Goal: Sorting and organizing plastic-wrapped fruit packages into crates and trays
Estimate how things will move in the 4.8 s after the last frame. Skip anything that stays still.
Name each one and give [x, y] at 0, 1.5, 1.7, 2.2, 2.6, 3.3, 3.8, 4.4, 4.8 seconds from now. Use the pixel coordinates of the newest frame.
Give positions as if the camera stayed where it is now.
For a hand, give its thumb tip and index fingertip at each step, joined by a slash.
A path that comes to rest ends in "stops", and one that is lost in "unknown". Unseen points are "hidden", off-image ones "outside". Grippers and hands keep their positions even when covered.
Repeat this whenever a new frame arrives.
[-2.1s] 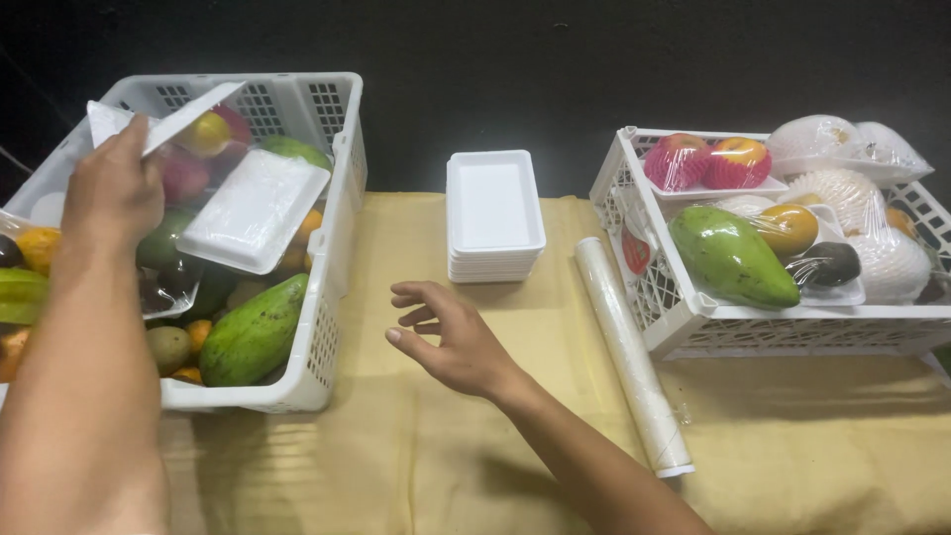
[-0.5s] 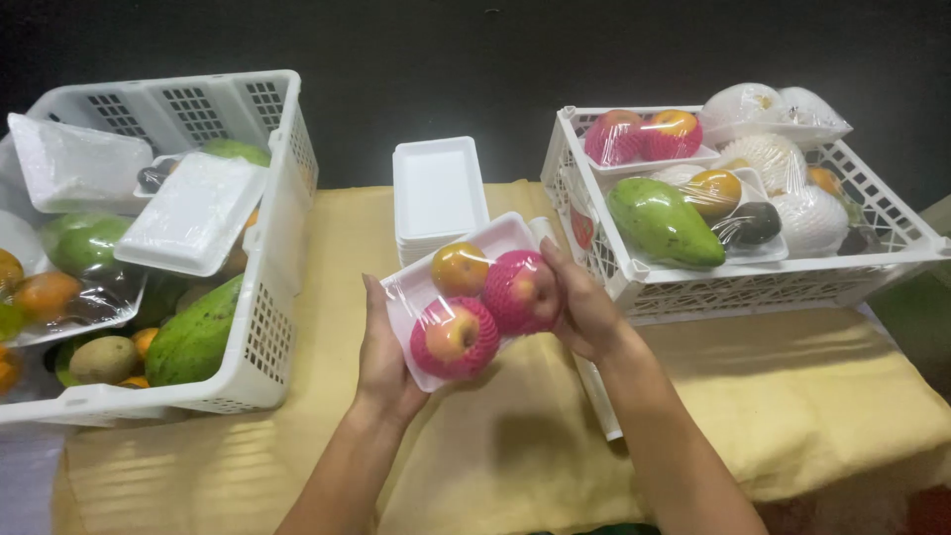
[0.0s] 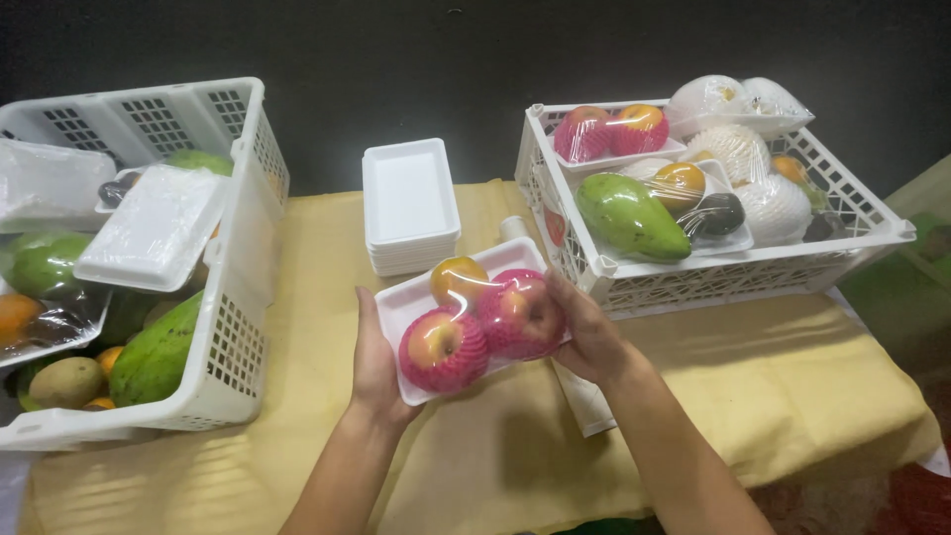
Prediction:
wrapped tray of two pink-netted apples and an orange: [471, 320] [836, 173] [836, 178] [833, 178] stops
wrapped tray of green starfruit: [155, 226] [155, 226] [155, 226] [155, 226] [155, 226] [169, 224] [147, 200] [49, 142] [323, 230]
left hand: [362, 276]/[441, 270] [687, 260]/[655, 181] [686, 261]/[655, 183] [661, 284]/[635, 198] [408, 356]/[383, 276] [206, 284]/[113, 218] [166, 245]/[129, 223] outside/[47, 105] [395, 315]/[354, 211]
right hand: [533, 273]/[504, 259] [862, 160]/[906, 186] [853, 176]/[898, 198] [834, 198]/[876, 233] [603, 293]/[647, 218] [378, 354]/[385, 325] [384, 356]/[389, 330] [371, 324]/[383, 277] [422, 245]/[375, 214]

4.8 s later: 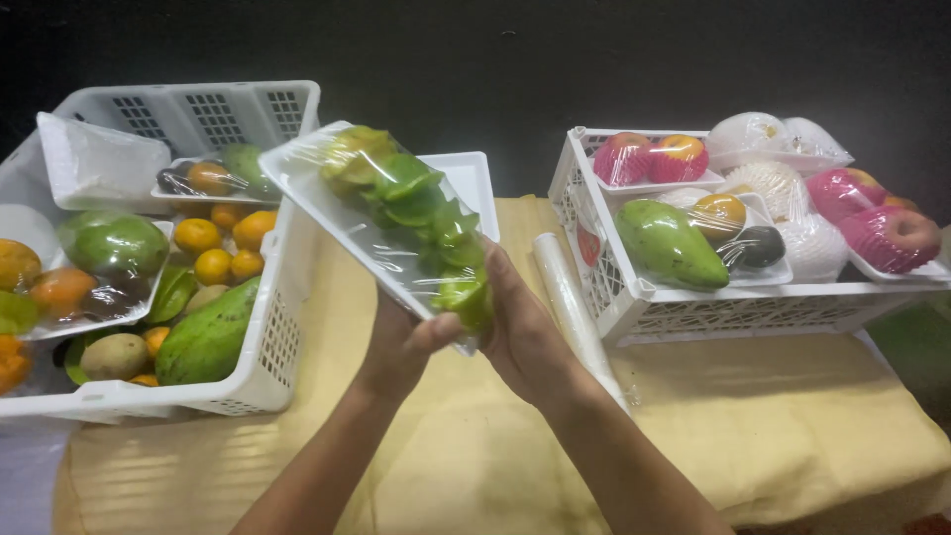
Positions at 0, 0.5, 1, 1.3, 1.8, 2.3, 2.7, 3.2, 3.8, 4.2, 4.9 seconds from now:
wrapped tray of green starfruit: [389, 226] [567, 223] [672, 146] [660, 154] [653, 162] [663, 155] [675, 164] stops
left hand: [458, 313]/[424, 210] [504, 226]/[494, 192] [658, 181]/[609, 146] [652, 171]/[602, 155] [647, 183]/[593, 157] [648, 187]/[599, 169] [662, 193]/[605, 171] [663, 213]/[611, 183] [637, 231]/[609, 194] [622, 233]/[610, 195] [612, 258]/[605, 194]
right hand: [496, 247]/[444, 215] [643, 215]/[655, 188] [748, 102]/[738, 120] [723, 126]/[721, 138] [714, 133]/[718, 144] [716, 137]/[730, 141] [784, 183]/[790, 170] [742, 277]/[791, 237] stops

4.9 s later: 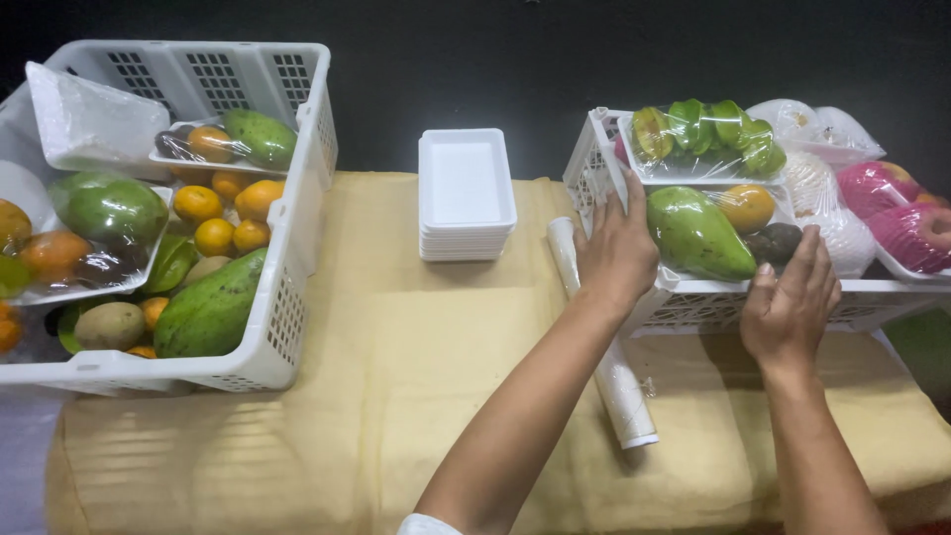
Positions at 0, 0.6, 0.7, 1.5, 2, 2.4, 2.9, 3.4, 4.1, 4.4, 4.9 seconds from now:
wrapped tray of starfruit, oranges and dark fruit: [10, 273] [10, 273] [10, 273] outside outside outside outside [294, 146] [799, 165] [889, 168] [878, 169]
left hand: [632, 239]/[628, 171] [634, 241]/[629, 173] [640, 239]/[632, 180] outside outside outside outside [183, 161]/[189, 127] [788, 204]/[753, 152] [876, 217]/[841, 200] [880, 222]/[841, 190]
right hand: [767, 270]/[813, 227] [768, 272]/[812, 229] [769, 271]/[813, 228] [765, 271]/[813, 231] [309, 284]/[308, 223] outside outside/[59, 193] [410, 201]/[423, 155] [862, 186]/[849, 188] outside [934, 179]/[939, 192]

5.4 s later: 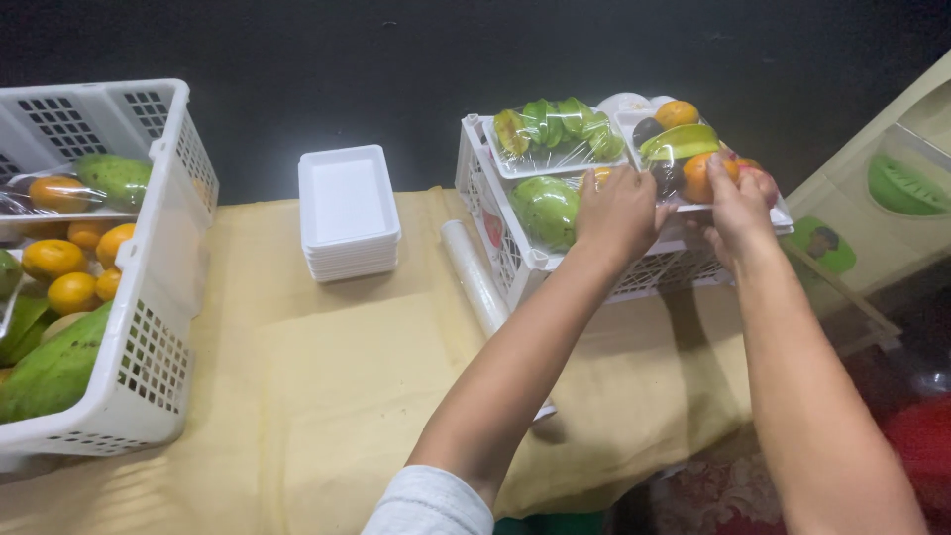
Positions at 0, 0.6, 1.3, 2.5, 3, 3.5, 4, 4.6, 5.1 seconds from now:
wrapped tray of large green mango, orange and dark fruit: [7, 290] [7, 290] [7, 290] outside outside outside outside outside [59, 170]
left hand: [668, 210]/[647, 181] [453, 291]/[449, 229] [58, 318]/[61, 290] outside outside outside outside outside outside
right hand: [707, 149]/[734, 161] [613, 181]/[650, 149] [29, 335]/[6, 316] [29, 326]/[39, 328] outside/[11, 312] [2, 320]/[12, 313] [5, 334]/[11, 312] outside [21, 220]/[115, 133]

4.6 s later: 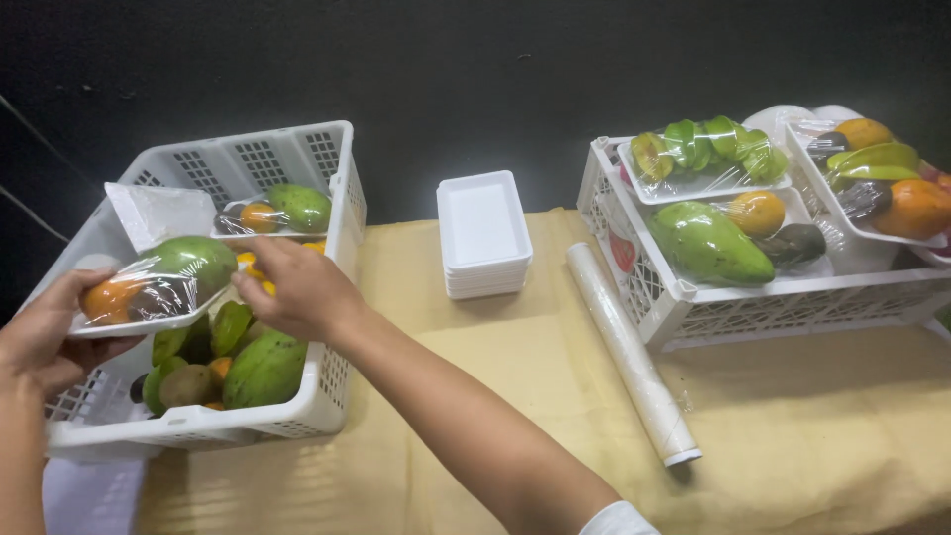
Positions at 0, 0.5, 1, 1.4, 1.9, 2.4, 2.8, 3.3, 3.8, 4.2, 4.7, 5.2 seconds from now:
wrapped tray of large green mango, orange and dark fruit: [157, 285] [300, 193] [541, 220] [619, 225] [792, 145] [859, 99] [846, 117] [844, 114] [841, 116] [837, 114] [782, 120] [780, 155]
left hand: [113, 268]/[124, 274] [227, 217]/[252, 194] [520, 246]/[480, 235] [592, 165]/[554, 168] [787, 115]/[722, 117] [836, 133]/[789, 101] [821, 149]/[780, 111] [817, 143]/[785, 126] [829, 137]/[794, 132] [814, 143]/[790, 128] [749, 162]/[731, 130] [738, 201]/[722, 165]
right hand: [243, 278]/[238, 254] [341, 246]/[365, 170] [603, 241]/[595, 196] [685, 235]/[680, 193] [858, 156]/[851, 147] [912, 103]/[918, 110] [887, 114]/[885, 128] [888, 116]/[887, 126] [871, 107]/[918, 130] [868, 111]/[889, 123] [823, 134]/[827, 136] [816, 180]/[835, 169]

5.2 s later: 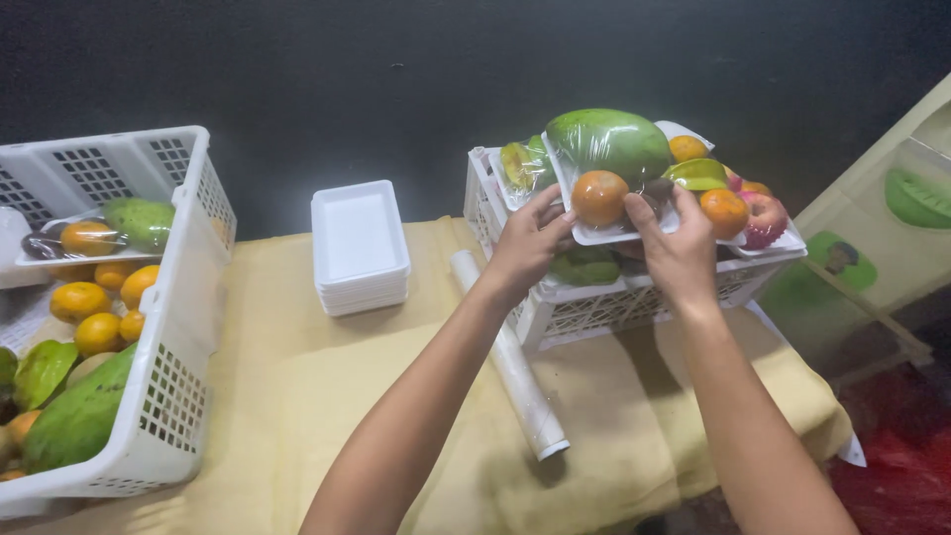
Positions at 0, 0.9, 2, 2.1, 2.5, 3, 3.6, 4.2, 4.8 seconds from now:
wrapped tray of large green mango, orange and dark fruit: [611, 169] [613, 192] stops
left hand: [577, 212]/[567, 179] [494, 308]/[489, 281] [391, 329]/[394, 321] [390, 328]/[393, 319] [391, 326]/[396, 321] [397, 321]/[397, 322] [394, 321]/[398, 320] [94, 250]/[116, 248] [10, 267]/[3, 263]
right hand: [632, 193]/[651, 182] [550, 287]/[557, 263] [406, 334]/[400, 305] [405, 333]/[399, 304] [407, 326]/[397, 298] [409, 319]/[396, 299] [406, 318]/[396, 302] [400, 319]/[389, 307] [395, 320]/[386, 306]

